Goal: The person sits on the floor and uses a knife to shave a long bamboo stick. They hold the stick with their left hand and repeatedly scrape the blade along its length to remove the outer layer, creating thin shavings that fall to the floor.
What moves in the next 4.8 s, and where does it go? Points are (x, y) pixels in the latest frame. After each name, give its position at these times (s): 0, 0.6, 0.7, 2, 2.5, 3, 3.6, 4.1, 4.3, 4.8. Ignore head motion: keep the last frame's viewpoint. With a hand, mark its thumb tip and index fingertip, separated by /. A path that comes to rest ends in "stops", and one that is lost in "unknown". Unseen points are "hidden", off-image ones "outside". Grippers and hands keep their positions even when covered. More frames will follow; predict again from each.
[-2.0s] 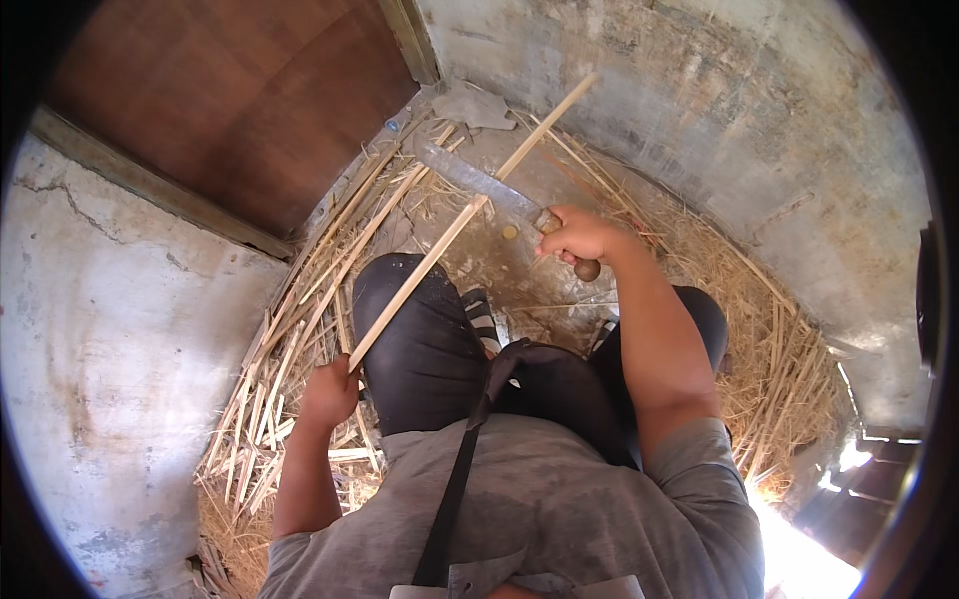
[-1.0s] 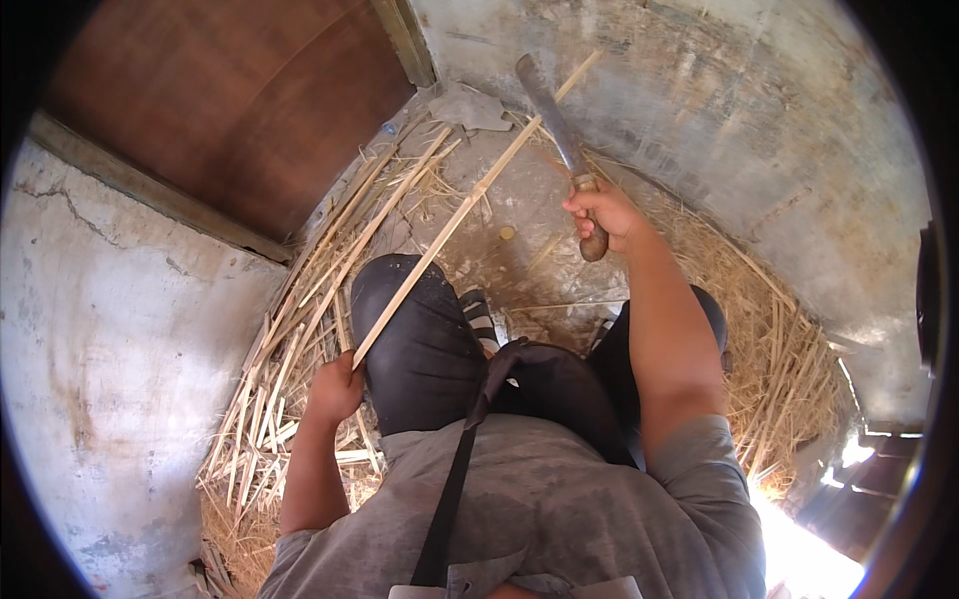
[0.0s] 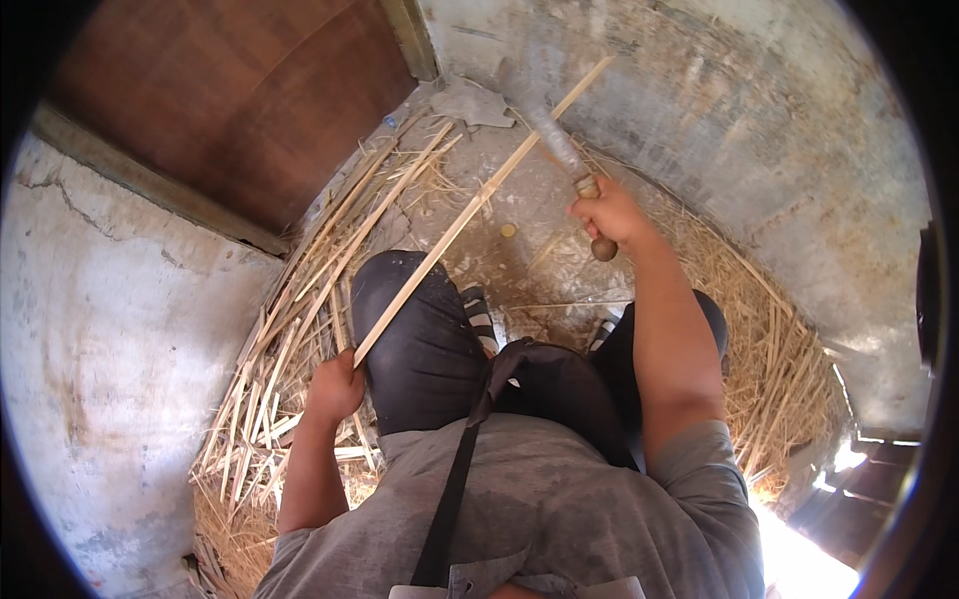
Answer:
large knife with wooden handle: (566, 154) (577, 140) (587, 138) (527, 167) (504, 197) (564, 128) (518, 185) (504, 193) (551, 162) (515, 195)
right hand: (571, 210)/(576, 196) (567, 193)/(574, 191) (578, 194)/(585, 193) (538, 226)/(544, 218) (532, 250)/(532, 239) (554, 189)/(563, 186) (545, 222)/(551, 197) (536, 230)/(539, 212) (561, 208)/(569, 193) (537, 230)/(540, 210)

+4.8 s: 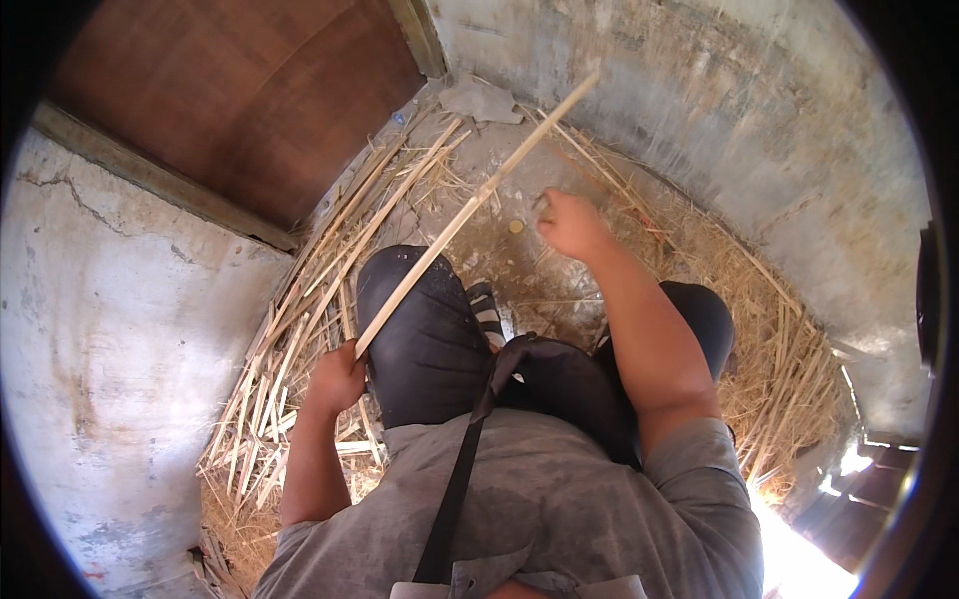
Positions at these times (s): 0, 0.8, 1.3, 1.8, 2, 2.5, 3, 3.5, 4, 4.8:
large knife with wooden handle: (520, 190) (541, 184) (532, 185) (498, 214) (549, 184) (514, 199) (471, 225) (488, 210) (528, 179) (487, 199)
right hand: (543, 225)/(545, 206) (557, 223)/(561, 209) (555, 222)/(556, 208) (531, 244)/(528, 230) (565, 221)/(571, 207) (539, 231)/(541, 216) (519, 253)/(516, 233) (521, 246)/(518, 228) (547, 224)/(552, 209) (525, 238)/(525, 218)

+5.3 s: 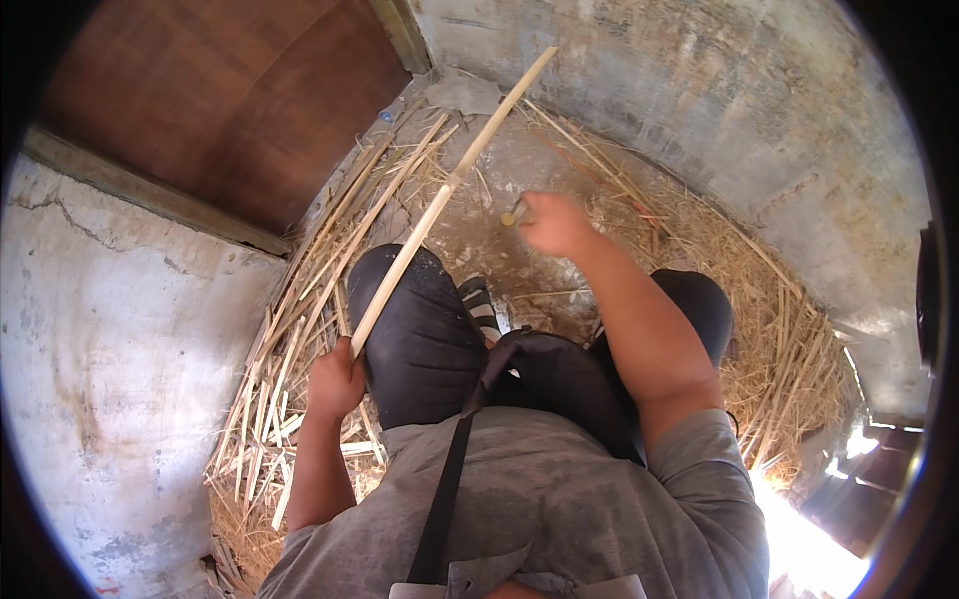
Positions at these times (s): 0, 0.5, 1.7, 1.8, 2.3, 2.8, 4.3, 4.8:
large knife with wooden handle: (491, 195) (513, 162) (515, 164) (521, 163) (515, 171) (453, 234) (466, 222) (474, 211)
right hand: (523, 227)/(526, 209) (537, 214)/(544, 198) (543, 210)/(544, 193) (547, 209)/(549, 194) (545, 212)/(544, 195) (507, 247)/(497, 228) (520, 244)/(516, 224) (516, 242)/(509, 226)

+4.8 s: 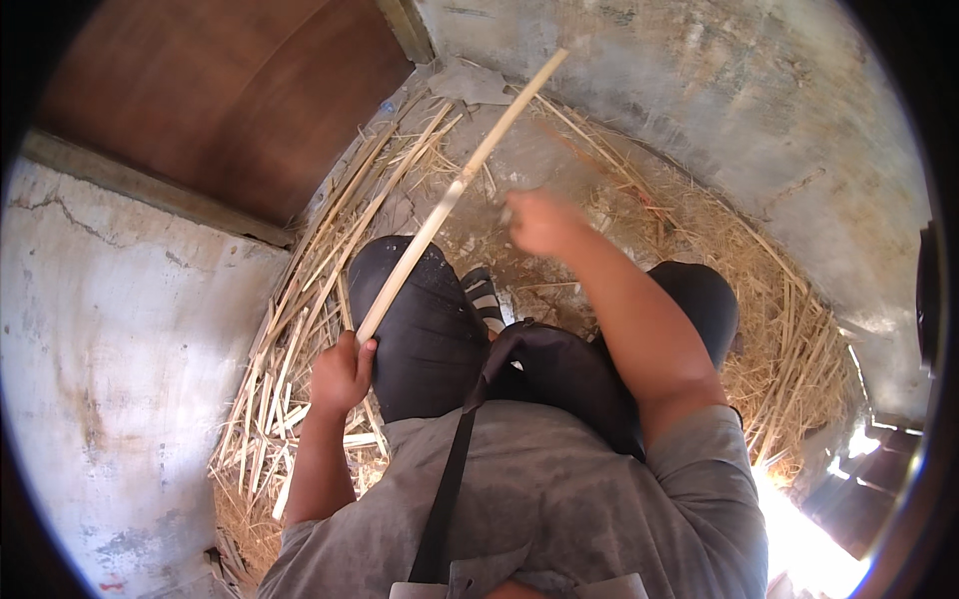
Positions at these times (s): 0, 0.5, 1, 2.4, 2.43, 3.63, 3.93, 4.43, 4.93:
large knife with wooden handle: (477, 202) (440, 251) (448, 243) (468, 218) (481, 208) stops
right hand: (519, 233)/(512, 217) (514, 243)/(501, 232) (511, 249)/(498, 236) (513, 246)/(506, 225) (517, 236)/(511, 216) (527, 234)/(520, 213) (526, 236)/(519, 214) stops

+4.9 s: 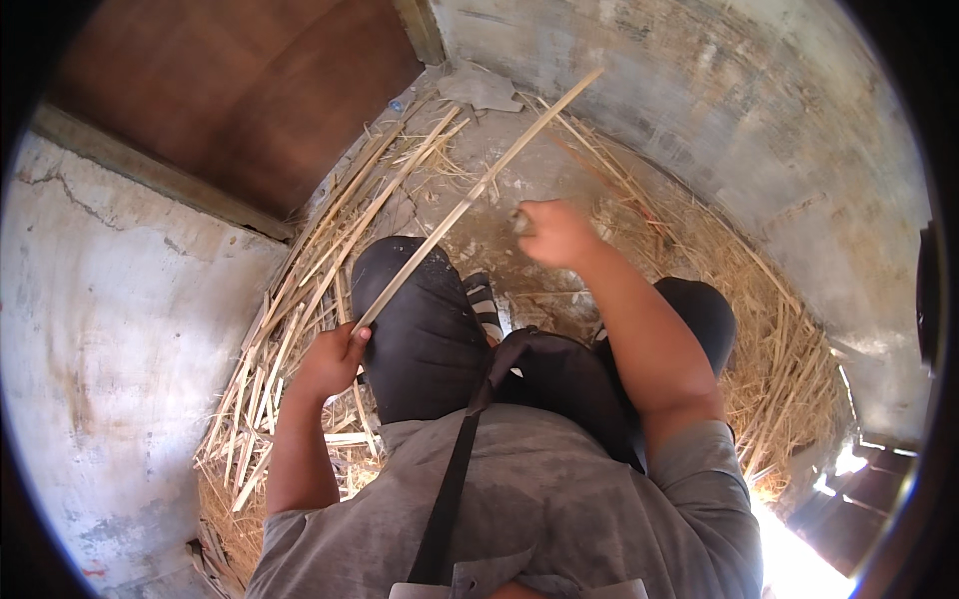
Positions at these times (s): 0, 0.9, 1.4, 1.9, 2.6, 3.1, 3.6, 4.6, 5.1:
large knife with wooden handle: (485, 211) (523, 180) (534, 173) (517, 187) (503, 192) (506, 196) (503, 203) (525, 172) (518, 181)
right hand: (527, 241)/(520, 227) (544, 220)/(546, 206) (557, 218)/(560, 206) (538, 228)/(542, 214) (536, 227)/(535, 208) (540, 235)/(536, 216) (540, 237)/(533, 219) (545, 219)/(552, 203) (536, 222)/(539, 205)

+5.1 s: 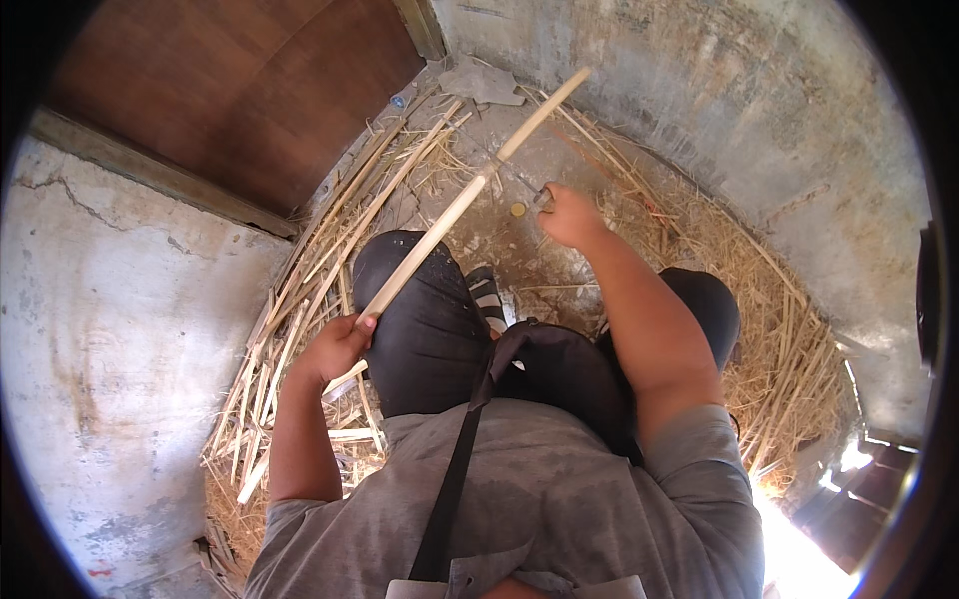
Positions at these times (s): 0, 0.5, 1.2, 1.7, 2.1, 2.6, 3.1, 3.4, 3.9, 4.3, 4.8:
large knife with wooden handle: (517, 175) (458, 222) (471, 219) (453, 237) (474, 215) (461, 229) (466, 228) (505, 187) (534, 153) (510, 165) (476, 220)
left hand: (375, 317)/(367, 347) (371, 321)/(363, 347) (377, 328)/(364, 340) (374, 326)/(363, 337) (372, 325)/(361, 336) (371, 325)/(357, 338) (371, 320)/(360, 333) (369, 318)/(360, 338) (367, 318)/(360, 346) (372, 329)/(351, 333) (370, 338)/(357, 357)
right hand: (536, 215)/(539, 198) (513, 241)/(509, 221) (520, 242)/(518, 224) (519, 239)/(516, 224) (529, 233)/(524, 218) (523, 242)/(517, 227) (526, 234)/(521, 217) (533, 220)/(531, 205) (549, 197)/(554, 183) (537, 202)/(541, 186) (530, 234)/(522, 213)

